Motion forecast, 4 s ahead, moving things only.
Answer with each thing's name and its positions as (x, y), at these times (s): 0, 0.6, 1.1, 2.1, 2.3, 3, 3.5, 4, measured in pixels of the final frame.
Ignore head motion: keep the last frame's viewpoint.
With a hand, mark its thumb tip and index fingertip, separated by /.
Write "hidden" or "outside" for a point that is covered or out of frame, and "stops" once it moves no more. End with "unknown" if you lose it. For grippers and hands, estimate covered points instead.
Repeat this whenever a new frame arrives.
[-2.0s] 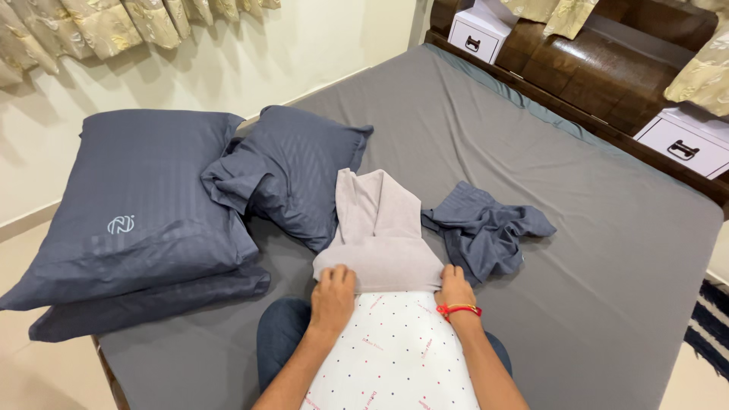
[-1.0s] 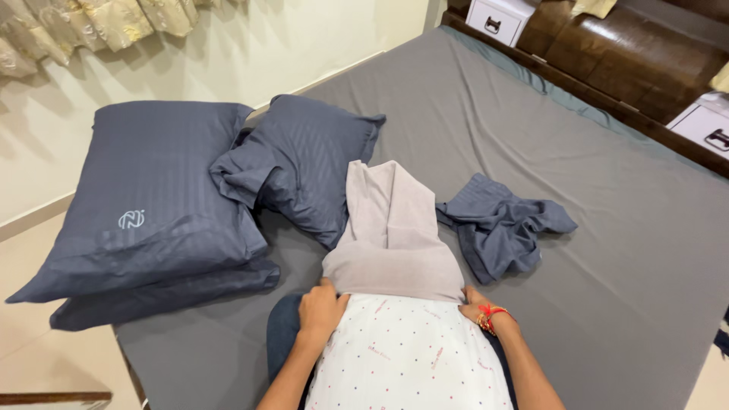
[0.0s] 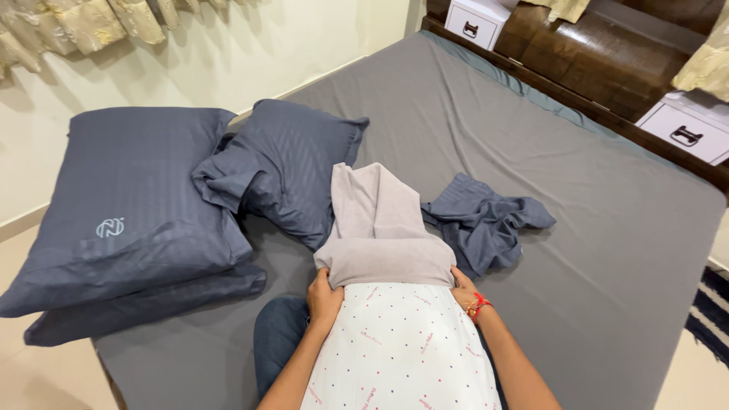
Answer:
white polka-dot pillow: (399, 346) (393, 347) (395, 342) (380, 344) stops
left hand: (337, 286)/(327, 268) (337, 294)/(331, 268) (332, 285)/(333, 271) (328, 270)/(328, 269) (326, 262)/(328, 260) (344, 286)/(340, 282) (338, 279)/(338, 276) (327, 266)/(323, 264)
right hand: (438, 290)/(436, 262) (439, 294)/(438, 270) (449, 289)/(448, 267) (365, 274)/(354, 267) (350, 278)/(347, 277) (355, 274)/(354, 276) stops

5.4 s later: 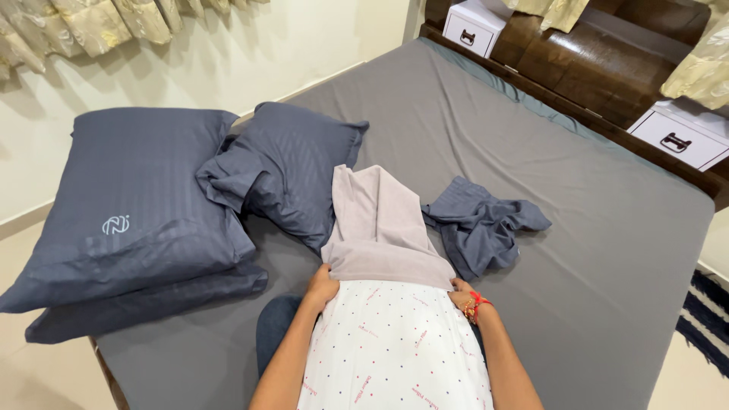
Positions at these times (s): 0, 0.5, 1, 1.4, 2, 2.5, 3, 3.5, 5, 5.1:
white polka-dot pillow: (394, 345) (389, 340) (391, 337) (390, 335) (377, 328) (380, 334) stops
left hand: (333, 282)/(331, 265) (327, 285)/(324, 266) (340, 285)/(335, 267) (328, 281)/(331, 264) (338, 264)/(335, 252) (326, 274)/(322, 261) (327, 286)/(323, 267) (340, 278)/(344, 272) (318, 283)/(328, 275) (319, 286)/(330, 281)
right hand: (444, 292)/(447, 276) (443, 288)/(442, 271) (443, 283)/(441, 269) (452, 292)/(459, 270) (416, 278)/(418, 268) (439, 284)/(445, 268) (442, 283)/(441, 267) (429, 269)/(424, 247) (446, 290)/(452, 283) (446, 294)/(448, 289)

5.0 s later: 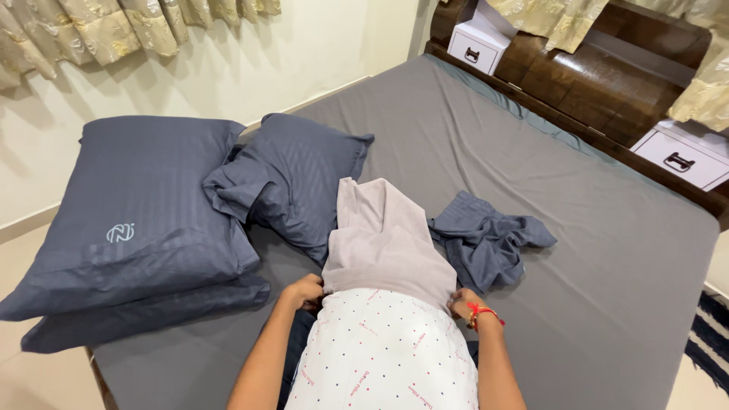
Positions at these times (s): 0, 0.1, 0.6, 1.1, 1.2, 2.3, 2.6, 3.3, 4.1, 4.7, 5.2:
light beige pillowcase: (385, 243) (384, 244) (383, 245) (390, 241) (386, 244) (379, 252) (381, 247) (383, 254) (387, 259) (388, 269) (394, 269)
left hand: (319, 296)/(329, 288) (320, 299)/(331, 294) (318, 310)/(321, 306) (349, 281)/(348, 279) (343, 275)/(342, 281) (329, 281)/(326, 287) (325, 281)/(323, 278) (320, 289)/(317, 279) (332, 284)/(325, 283) (315, 303)/(315, 309) (346, 294)/(347, 290)
right hand: (448, 305)/(453, 298) (448, 309)/(449, 305) (456, 322)/(456, 327) (439, 293)/(442, 293) (441, 294)/(442, 299) (441, 305)/(439, 306) (443, 298)/(442, 301) (466, 335)/(465, 338) (452, 297)/(457, 303) (460, 336)/(462, 343) (446, 311)/(444, 312)

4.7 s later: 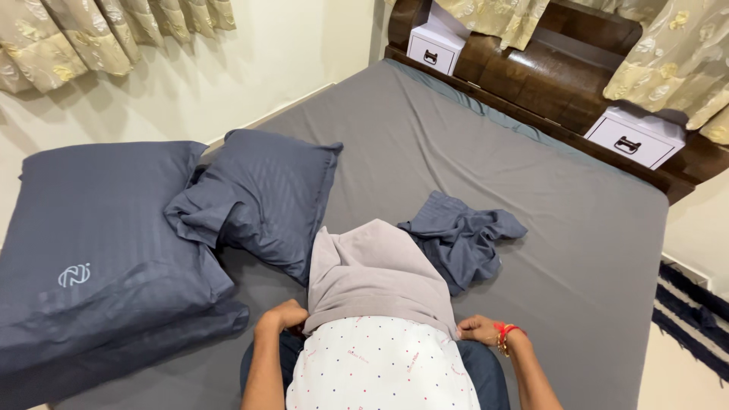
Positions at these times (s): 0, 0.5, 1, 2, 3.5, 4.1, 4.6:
light beige pillowcase: (376, 277) (381, 276) (380, 275) (382, 286) (377, 290) (379, 290) (384, 295)
left hand: (304, 319)/(305, 325) (335, 306)/(336, 302) (329, 297)/(323, 299) (333, 301)/(336, 304) (320, 296)/(320, 299) (321, 304)/(320, 307) (335, 294)/(334, 279)
right hand: (454, 336)/(456, 343) (437, 313)/(435, 314) (443, 307)/(446, 317) (439, 308)/(437, 314) (447, 307)/(446, 307) (443, 315)/(434, 316) (457, 331)/(453, 337)

